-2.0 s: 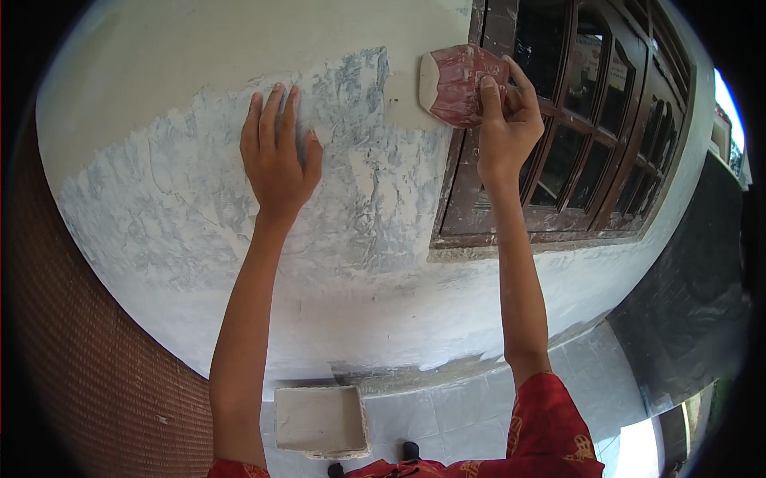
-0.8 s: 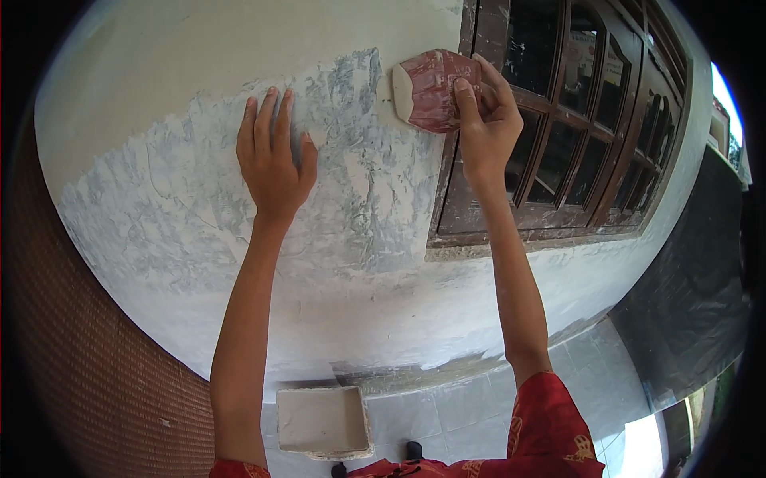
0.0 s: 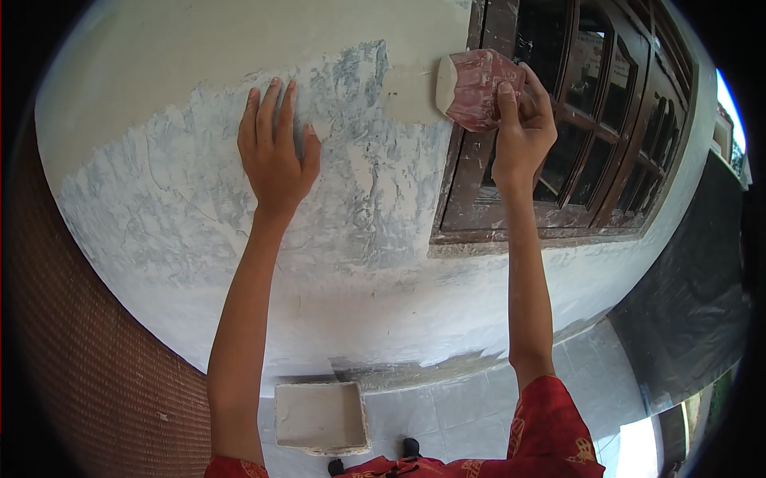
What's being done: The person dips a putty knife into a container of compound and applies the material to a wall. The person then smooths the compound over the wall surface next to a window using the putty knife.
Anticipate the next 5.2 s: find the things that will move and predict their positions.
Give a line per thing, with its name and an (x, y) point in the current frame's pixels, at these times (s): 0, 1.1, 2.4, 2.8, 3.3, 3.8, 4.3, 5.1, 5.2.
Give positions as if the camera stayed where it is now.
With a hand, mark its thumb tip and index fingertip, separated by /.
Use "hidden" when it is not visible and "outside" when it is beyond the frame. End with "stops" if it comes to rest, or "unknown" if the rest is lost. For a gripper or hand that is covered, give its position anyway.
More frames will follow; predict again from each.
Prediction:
red plastic putty knife: (480, 90) (459, 80) (503, 80) (484, 84) (503, 106) (507, 108) (500, 104) (510, 110) (493, 108)
right hand: (500, 86)/(516, 67) (478, 75)/(492, 53) (524, 77)/(540, 62) (505, 81)/(519, 63) (524, 103)/(539, 87) (528, 107)/(542, 92) (523, 102)/(537, 87) (523, 108)/(539, 93) (520, 110)/(537, 93)

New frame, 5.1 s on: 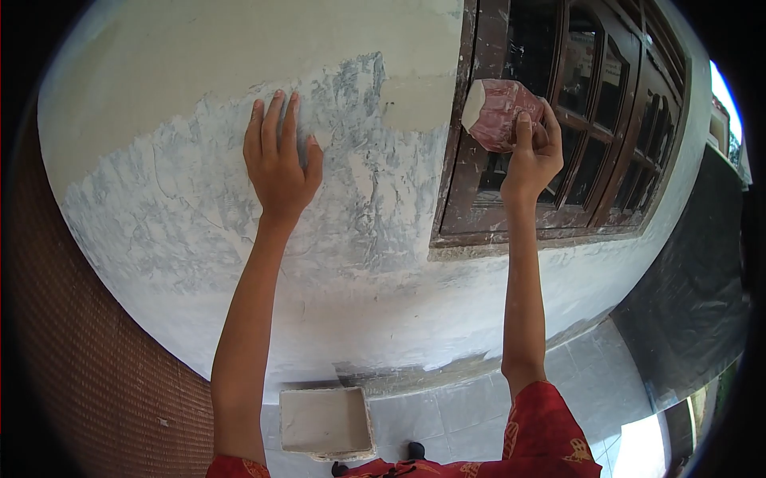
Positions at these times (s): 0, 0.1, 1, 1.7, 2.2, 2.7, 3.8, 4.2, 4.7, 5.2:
red plastic putty knife: (503, 115) (486, 114) (497, 106) (349, 127) (271, 335) (277, 367) (319, 437) (310, 443) stops
right hand: (515, 113)/(530, 97) (512, 114)/(528, 97) (520, 107)/(534, 90) (388, 124)/(412, 105) (298, 369)/(332, 321) (284, 382)/(303, 362) (325, 436)/(321, 430) (316, 442)/(310, 438) (315, 445)/(306, 441) (316, 437)/(307, 432)

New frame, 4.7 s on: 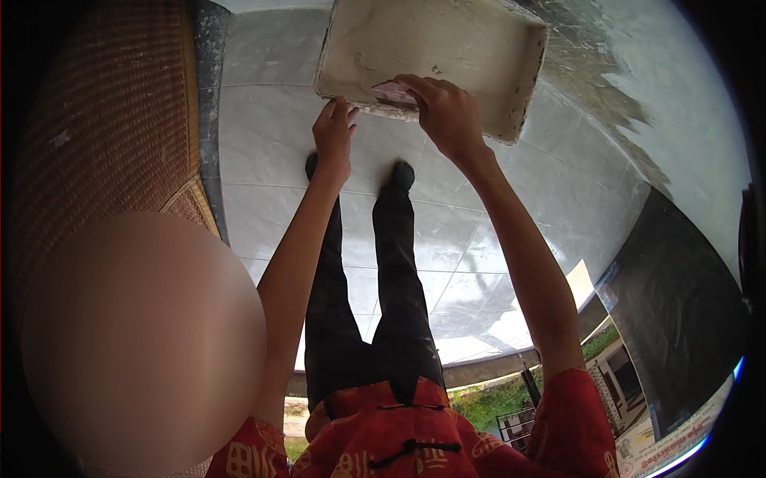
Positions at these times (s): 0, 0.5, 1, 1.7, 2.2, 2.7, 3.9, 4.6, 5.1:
red plastic putty knife: (396, 92) (407, 85) (551, 15) hidden hidden hidden hidden hidden hidden
left hand: (341, 94)/(343, 97) (341, 94)/(343, 98) outside unknown
right hand: (415, 94)/(397, 79) (426, 75)/(406, 57) (591, 31)/(572, 11) unknown

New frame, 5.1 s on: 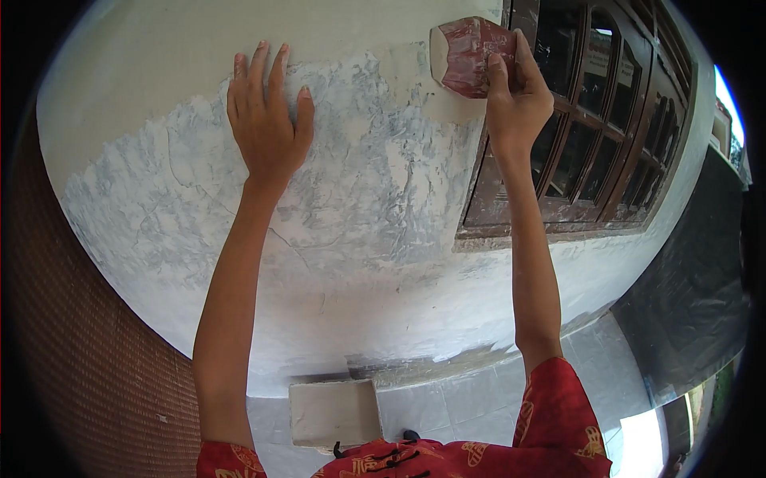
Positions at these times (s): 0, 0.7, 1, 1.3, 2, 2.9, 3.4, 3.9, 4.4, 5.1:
red plastic putty knife: (474, 57) (444, 54) (423, 70) (434, 72) (454, 76) (489, 77) (475, 74) (428, 59) (480, 50) (435, 79)
right hand: (489, 56)/(512, 31) (466, 54)/(488, 27) (446, 70)/(465, 37) (471, 71)/(491, 43) (478, 82)/(498, 53) (496, 78)/(518, 55) (496, 80)/(513, 56) (454, 60)/(470, 31) (500, 54)/(520, 32) (458, 81)/(477, 54)

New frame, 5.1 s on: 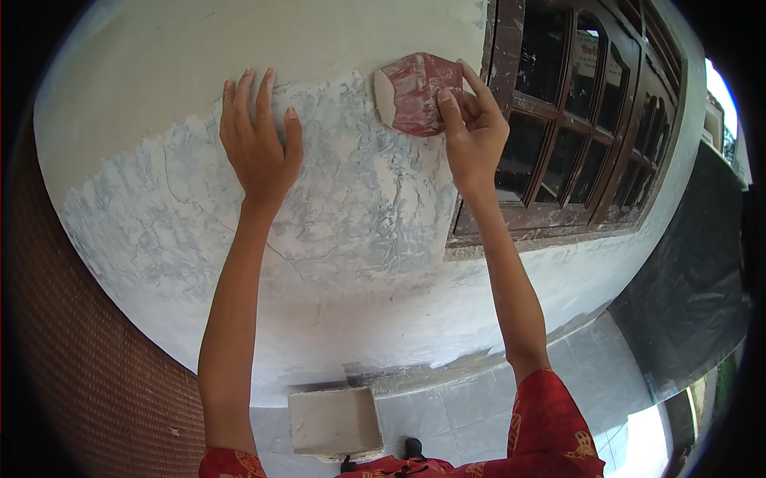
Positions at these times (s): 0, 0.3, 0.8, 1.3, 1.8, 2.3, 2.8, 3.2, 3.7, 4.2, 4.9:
red plastic putty knife: (420, 94) (505, 93) (486, 94) (468, 90) (422, 76) (409, 58) (446, 61) (459, 58) (479, 66) (477, 75) (433, 102)
right hand: (442, 96)/(461, 68) (518, 99)/(538, 86) (514, 102)/(533, 90) (489, 96)/(507, 75) (456, 77)/(473, 50) (438, 55)/(455, 28) (467, 62)/(484, 37) (475, 61)/(492, 38) (496, 66)/(515, 47) (495, 80)/(513, 60) (452, 104)/(469, 77)

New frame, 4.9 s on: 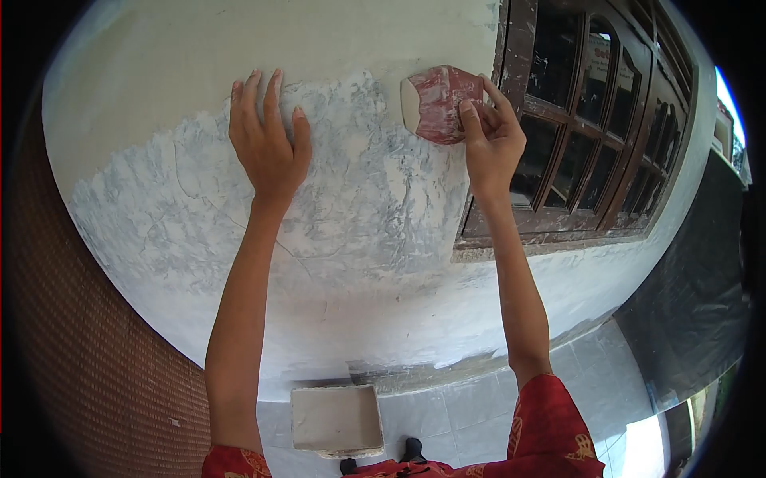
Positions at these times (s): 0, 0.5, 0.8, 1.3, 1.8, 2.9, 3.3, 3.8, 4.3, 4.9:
red plastic putty knife: (444, 104) (493, 99) (422, 81) (450, 99) (477, 103) (506, 72) (516, 97) (517, 102) (463, 86) (256, 128)
right hand: (463, 107)/(480, 80) (503, 101)/(520, 81) (446, 83)/(463, 57) (471, 101)/(488, 75) (494, 106)/(510, 85) (515, 76)/(535, 60) (535, 102)/(554, 87) (537, 107)/(553, 94) (489, 91)/(497, 73) (261, 136)/(318, 92)

